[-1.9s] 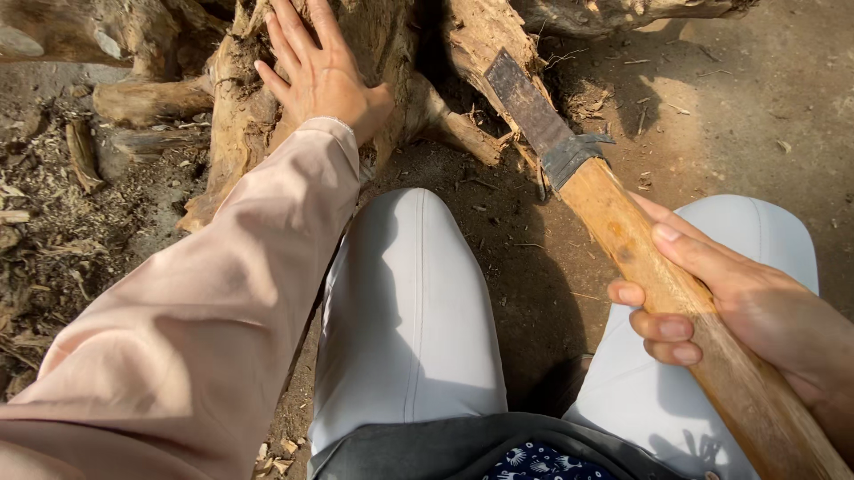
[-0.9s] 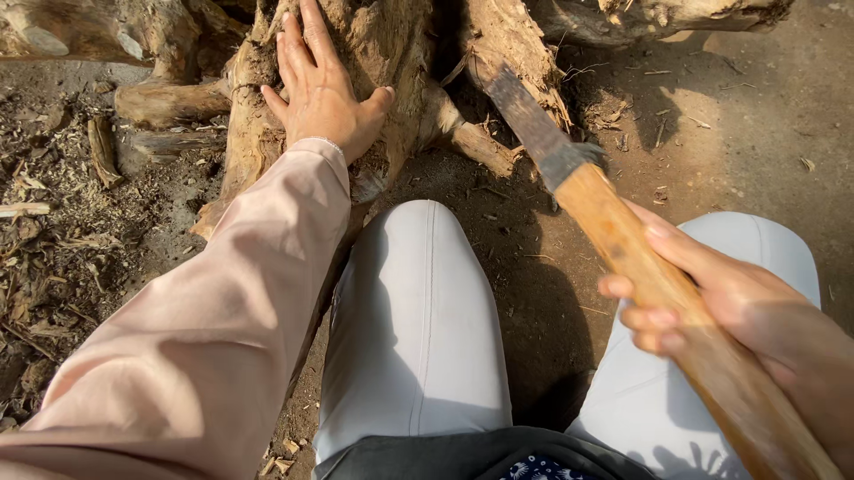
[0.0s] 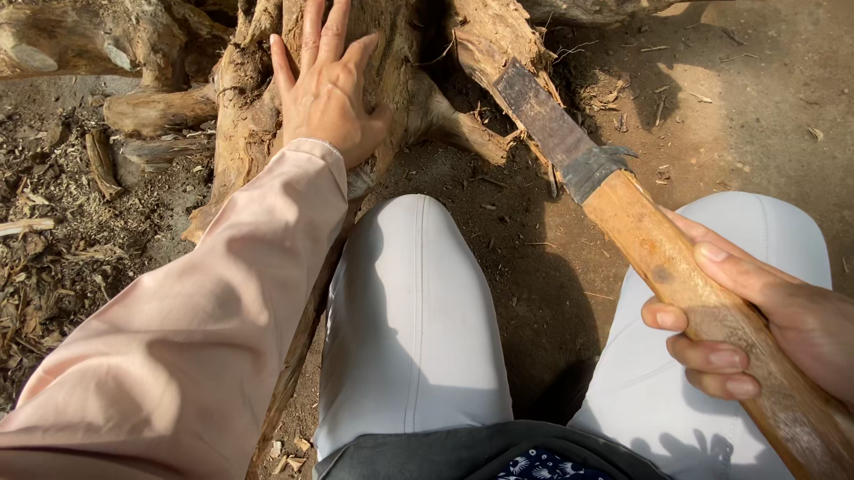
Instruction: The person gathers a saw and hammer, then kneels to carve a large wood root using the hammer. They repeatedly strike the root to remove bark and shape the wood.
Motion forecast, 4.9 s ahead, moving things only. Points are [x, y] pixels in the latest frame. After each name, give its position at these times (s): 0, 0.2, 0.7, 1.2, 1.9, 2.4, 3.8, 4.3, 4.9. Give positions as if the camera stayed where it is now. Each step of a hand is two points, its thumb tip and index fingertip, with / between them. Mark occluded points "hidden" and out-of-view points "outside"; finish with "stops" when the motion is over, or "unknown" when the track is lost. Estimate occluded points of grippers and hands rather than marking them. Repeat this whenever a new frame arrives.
wooden-handled chisel with metal blade: [686, 292] [679, 284] [664, 272] [591, 231] [672, 278] [670, 285] [634, 254] [607, 228] [580, 181]
right hand: [707, 265]/[658, 235] [684, 244]/[632, 219] [665, 224]/[619, 198] [552, 155]/[530, 130] [662, 239]/[630, 205] [680, 267]/[657, 234] [619, 204]/[604, 173] [589, 170]/[563, 140] [527, 106]/[520, 79]

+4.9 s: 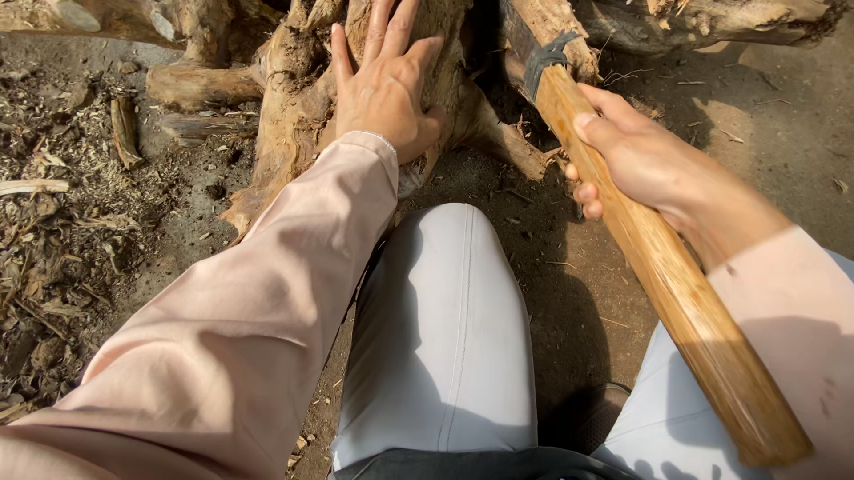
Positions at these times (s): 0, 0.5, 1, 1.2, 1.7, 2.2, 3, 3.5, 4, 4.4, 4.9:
wooden-handled chisel with metal blade: [621, 208] [635, 232] [626, 223] [668, 257] [645, 263] [599, 280] [556, 278] [577, 293] [600, 291] [577, 288] [595, 295]
left hand: [428, 119]/[435, 37] [430, 118]/[439, 37] [431, 115]/[436, 38] [429, 119]/[434, 41] [428, 124]/[433, 47] [421, 123]/[430, 49] [424, 125]/[428, 48] [425, 127]/[427, 48] [424, 126]/[427, 50] [420, 134]/[425, 55] [419, 133]/[424, 54]
right hand: [578, 127]/[569, 99] [585, 150]/[580, 131] [575, 148]/[566, 126] [602, 186]/[580, 173] [601, 175]/[572, 168] [597, 216]/[558, 211] [527, 177]/[481, 191] [559, 205]/[510, 223] [566, 202]/[517, 234] [543, 190]/[504, 216] [569, 212]/[547, 252]

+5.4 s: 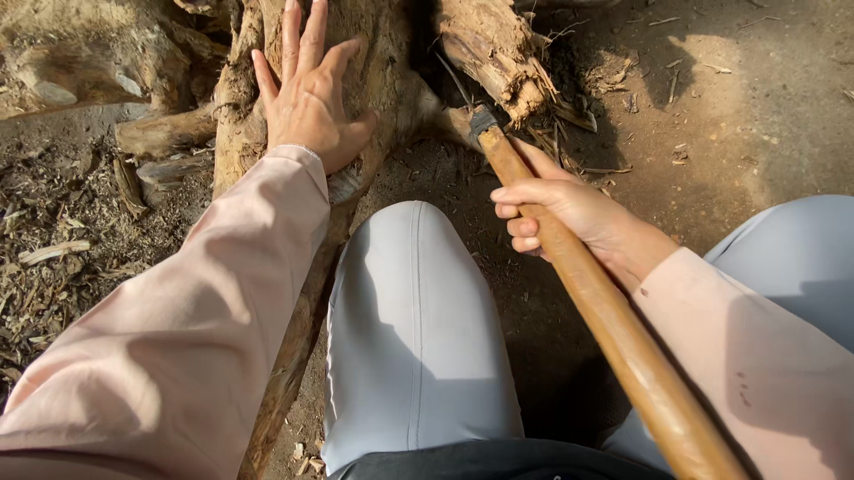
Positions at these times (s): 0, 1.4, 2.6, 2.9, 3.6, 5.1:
wooden-handled chisel with metal blade: [555, 241] [591, 256] [558, 243] [545, 257] [575, 230] [616, 240]
right hand: [496, 188]/[495, 144] [506, 155]/[492, 182] [494, 141]/[475, 182] [470, 159]/[473, 182] [492, 137]/[481, 154] [520, 175]/[526, 118]

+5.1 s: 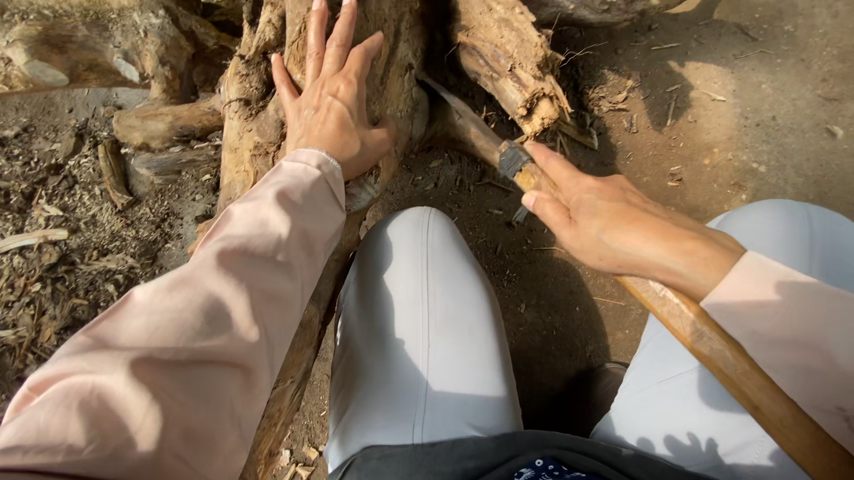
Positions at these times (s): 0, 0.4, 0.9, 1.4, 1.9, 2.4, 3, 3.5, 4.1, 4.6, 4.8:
wooden-handled chisel with metal blade: [618, 259] [581, 230] [552, 255] [550, 232] [625, 195] [639, 209] [597, 297] [615, 287] [587, 254] [595, 236] [630, 265]
left hand: [387, 128]/[377, 33] [387, 133]/[378, 36] [386, 131]/[378, 37] [383, 128]/[375, 35] [388, 120]/[382, 26] [390, 122]/[390, 26] [384, 118]/outside [378, 120]/outside [380, 128]/[343, 3] stops
right hand: [529, 191]/[535, 134] [494, 155]/[503, 142] [482, 143]/[464, 166] [495, 137]/[482, 163] [535, 134]/[527, 153] [540, 145]/[525, 138] [540, 233]/[538, 180] [544, 219]/[534, 172] [500, 169]/[500, 139] [513, 159]/[506, 134] [555, 205]/[551, 163]

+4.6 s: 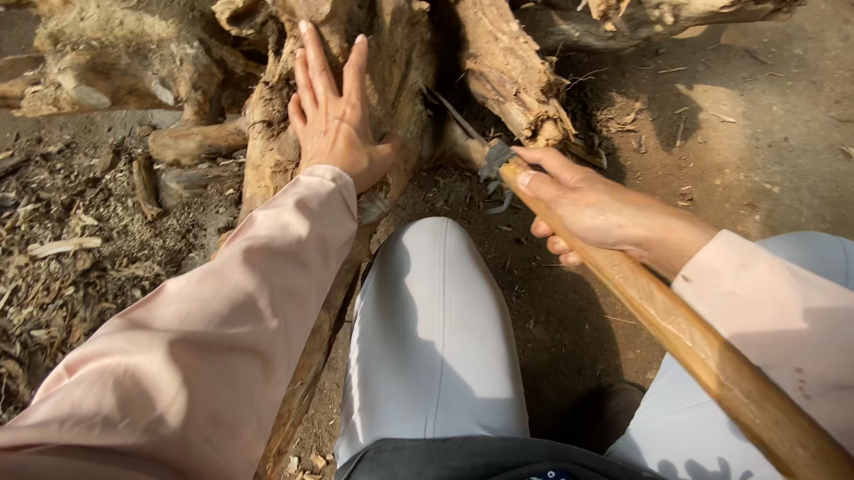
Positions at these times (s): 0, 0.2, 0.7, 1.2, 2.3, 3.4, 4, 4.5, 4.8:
wooden-handled chisel with metal blade: [599, 255] [635, 284] [617, 282] [584, 281] [561, 272] [617, 274] [627, 256] [617, 236] [592, 264]
right hand: [517, 179]/[512, 154] [559, 223]/[557, 182] [524, 210]/[528, 170] [499, 200]/[508, 163] [526, 175]/[489, 196] [555, 175]/[543, 209] [555, 166]/[532, 198] [536, 145]/[507, 165] [537, 178]/[528, 198]

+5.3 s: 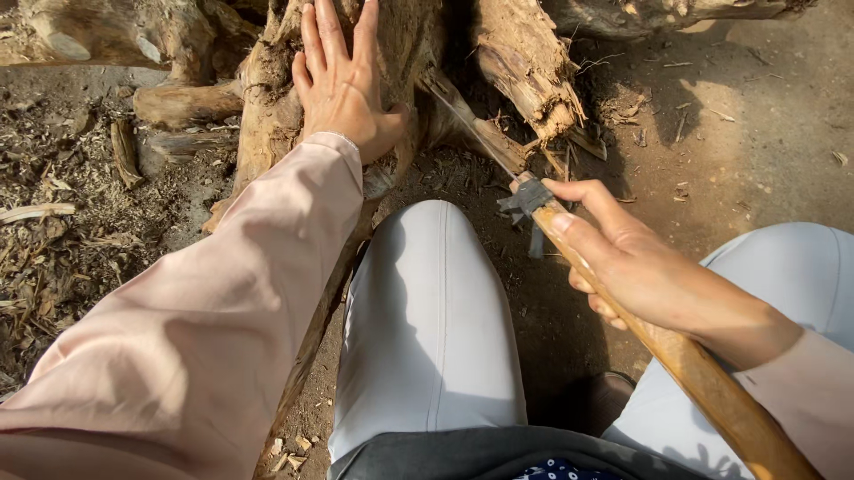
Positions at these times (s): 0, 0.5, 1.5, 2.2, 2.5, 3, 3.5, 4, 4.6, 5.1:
wooden-handled chisel with metal blade: [622, 301] [626, 270] [664, 203] [643, 191] [622, 202] [645, 263] [620, 247] [621, 276] [624, 268] [596, 252]
left hand: [396, 117]/outside [396, 114]/outside [400, 115]/outside [398, 114]/outside [397, 117]/outside [390, 126]/outside [392, 124]/outside [386, 134]/[361, 7] [387, 129]/[360, 10] [387, 121]/outside
right hand: [558, 219]/[550, 197] [565, 178]/[557, 161] [574, 131]/[555, 119] [552, 123]/[538, 115] [545, 128]/[539, 110] [564, 205]/[554, 157] [534, 177]/[532, 145] [539, 203]/[541, 164] [545, 208]/[547, 170] [510, 164]/[514, 142]

